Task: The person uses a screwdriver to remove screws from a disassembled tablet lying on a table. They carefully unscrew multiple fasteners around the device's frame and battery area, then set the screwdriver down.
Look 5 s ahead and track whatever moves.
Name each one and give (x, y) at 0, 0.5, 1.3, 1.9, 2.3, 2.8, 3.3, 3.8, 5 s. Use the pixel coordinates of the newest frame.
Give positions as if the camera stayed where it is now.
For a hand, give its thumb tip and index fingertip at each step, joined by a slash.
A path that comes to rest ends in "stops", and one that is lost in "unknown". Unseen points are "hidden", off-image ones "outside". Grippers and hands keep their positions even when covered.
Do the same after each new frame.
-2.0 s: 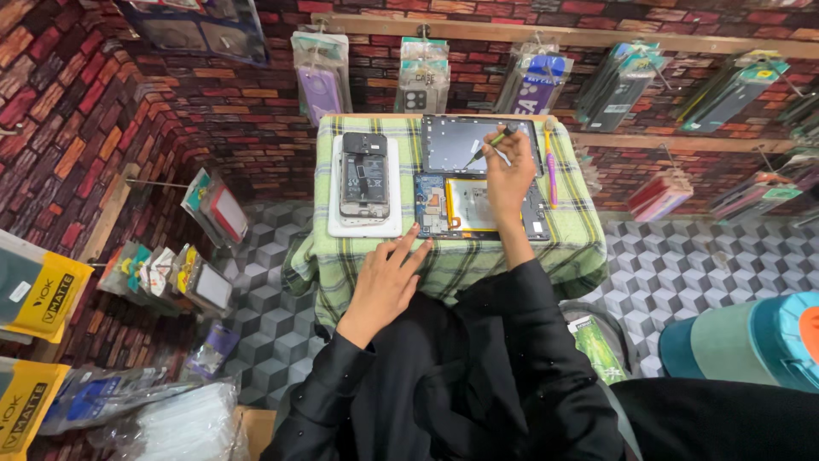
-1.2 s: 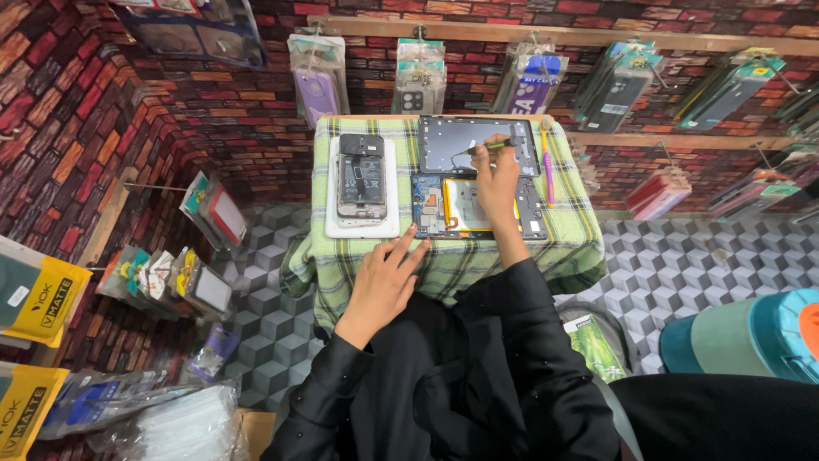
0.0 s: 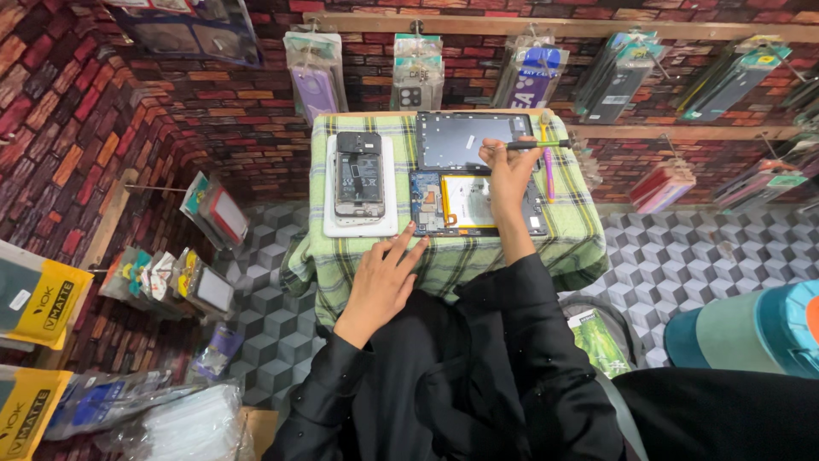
black and green screwdriver: (527, 145) (527, 146) (527, 146) (527, 144) (524, 144) (507, 137) (481, 242) (467, 269) (441, 251)
right hand: (501, 145)/(515, 139) (500, 146)/(517, 138) (504, 145)/(539, 137) (503, 144)/(516, 136) (498, 144)/(512, 136) (480, 141)/(484, 138) (457, 236)/(463, 229) (448, 253)/(456, 244) (429, 236)/(432, 227)

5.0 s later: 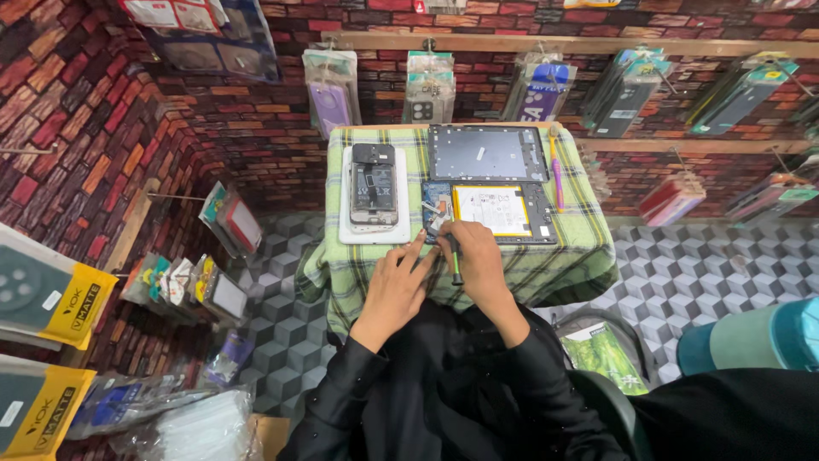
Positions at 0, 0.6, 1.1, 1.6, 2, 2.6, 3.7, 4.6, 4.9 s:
black and green screwdriver: (453, 257) (446, 255) (449, 262) (452, 260) (450, 257) (452, 257) (462, 264) (565, 188) (565, 185)
left hand: (419, 286)/(434, 247) (457, 357)/(462, 303) outside/(645, 460) outside outside outside (533, 358)/(541, 338) (450, 267)/(460, 237) (450, 269)/(460, 239)
right hand: (441, 243)/(445, 234) (443, 240)/(442, 242) (445, 246)/(446, 247) (446, 246)/(446, 244) (447, 245)/(446, 241) (447, 245)/(446, 242) (447, 245)/(457, 229) (551, 199)/(596, 167) (551, 197)/(604, 158)

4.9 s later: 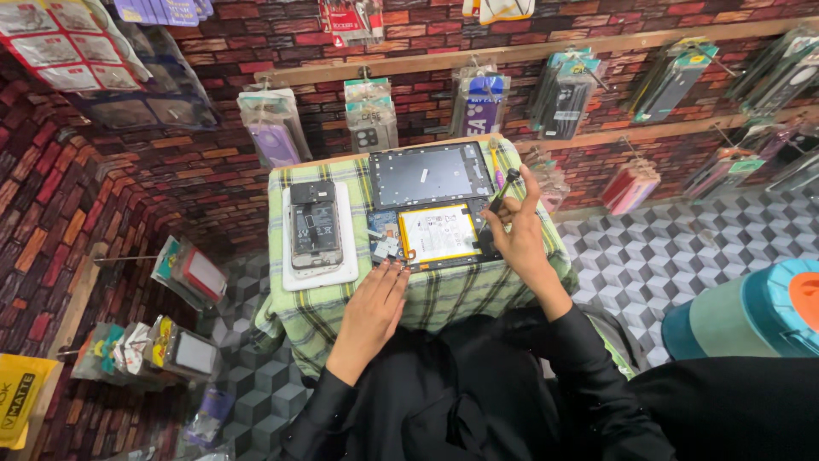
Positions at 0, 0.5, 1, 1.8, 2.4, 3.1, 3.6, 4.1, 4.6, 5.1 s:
right hand: (488, 213)/(528, 169) (482, 214)/(512, 169) (481, 215)/(510, 172) (481, 216)/(513, 172) (481, 215)/(511, 175) (474, 214)/(493, 176) (485, 215)/(491, 175) (482, 211)/(501, 175) stops

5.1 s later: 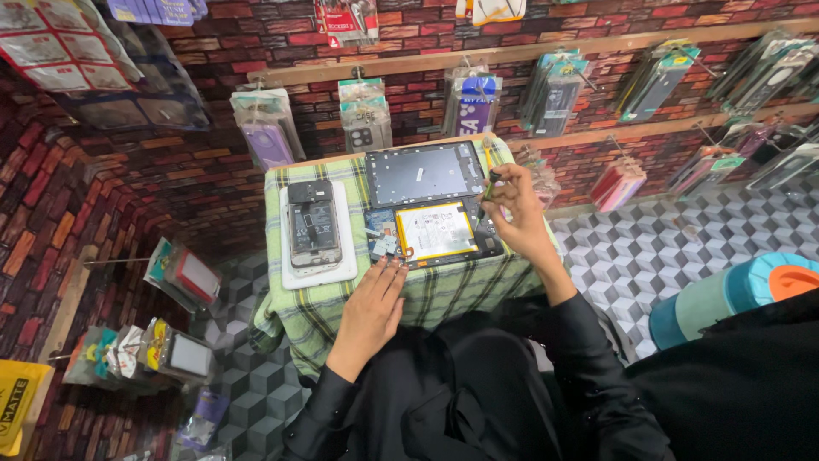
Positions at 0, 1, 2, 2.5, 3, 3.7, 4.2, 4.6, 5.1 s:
black and green screwdriver: (488, 192) (493, 195) (494, 162) (461, 160) (472, 157) (487, 154) (513, 167) (514, 170) (503, 174)
right hand: (485, 207)/(499, 171) (485, 207)/(505, 171) (485, 173)/(520, 141) (452, 170)/(458, 157) (459, 166)/(468, 156) (469, 162)/(481, 156) (486, 179)/(534, 145) (495, 178)/(549, 147) (493, 179)/(522, 150)

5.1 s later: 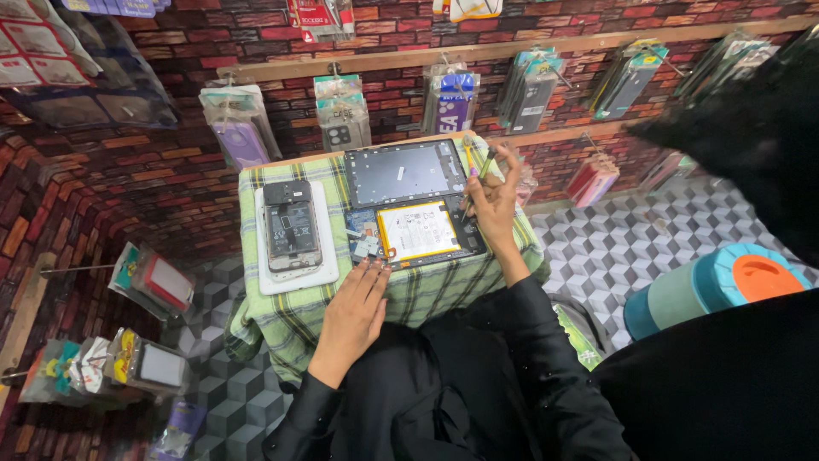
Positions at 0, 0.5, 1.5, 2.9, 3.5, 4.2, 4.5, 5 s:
black and green screwdriver: (482, 173) (493, 179) (506, 177) (463, 160) (378, 221) (389, 249) (394, 249) (418, 234)
small metal shield plate: (366, 246) (366, 246) (366, 246) (366, 246) (370, 241) (393, 251) (391, 248) (375, 240)
left hand: (382, 300)/(386, 267) (382, 301)/(386, 267) (373, 299)/(376, 265) (382, 306)/(370, 263) (371, 304)/(362, 277) (370, 302)/(361, 280) (369, 301)/(362, 279) (368, 295)/(361, 272)
right hand: (473, 178)/(500, 149) (485, 177)/(512, 157) (497, 173)/(523, 156) (457, 173)/(463, 143) (368, 242)/(372, 223) (396, 268)/(370, 252) (402, 262)/(376, 244) (397, 248)/(384, 236)

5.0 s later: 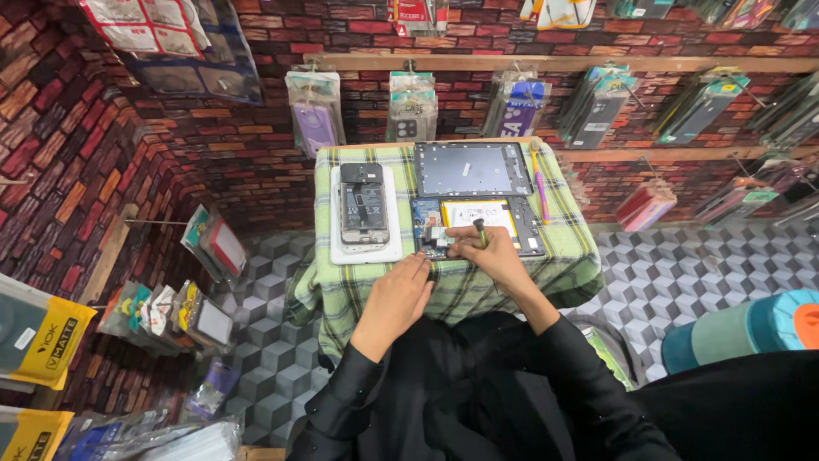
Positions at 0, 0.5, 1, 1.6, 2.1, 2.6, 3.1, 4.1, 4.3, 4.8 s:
black and green screwdriver: (482, 236) (458, 244) (454, 252) (451, 254) (472, 192) (450, 176) (451, 198) (445, 224) (447, 225) (486, 176)
small metal shield plate: (442, 234) (434, 243) stops
left hand: (430, 285)/(426, 262) (431, 290)/(430, 255) (432, 293)/(430, 257) (426, 292)/(431, 256) (422, 288)/(433, 253) (421, 289)/(431, 253) (425, 294)/(439, 254) (426, 301)/(446, 260) (423, 297)/(440, 256) (425, 295)/(437, 257)
right hand: (460, 246)/(449, 233) (450, 251)/(441, 237) (446, 255)/(439, 243) (450, 262)/(438, 244) (462, 201)/(479, 158) (443, 180)/(461, 149) (442, 204)/(466, 170) (440, 234)/(455, 197) (450, 231)/(458, 194) (481, 182)/(508, 153)

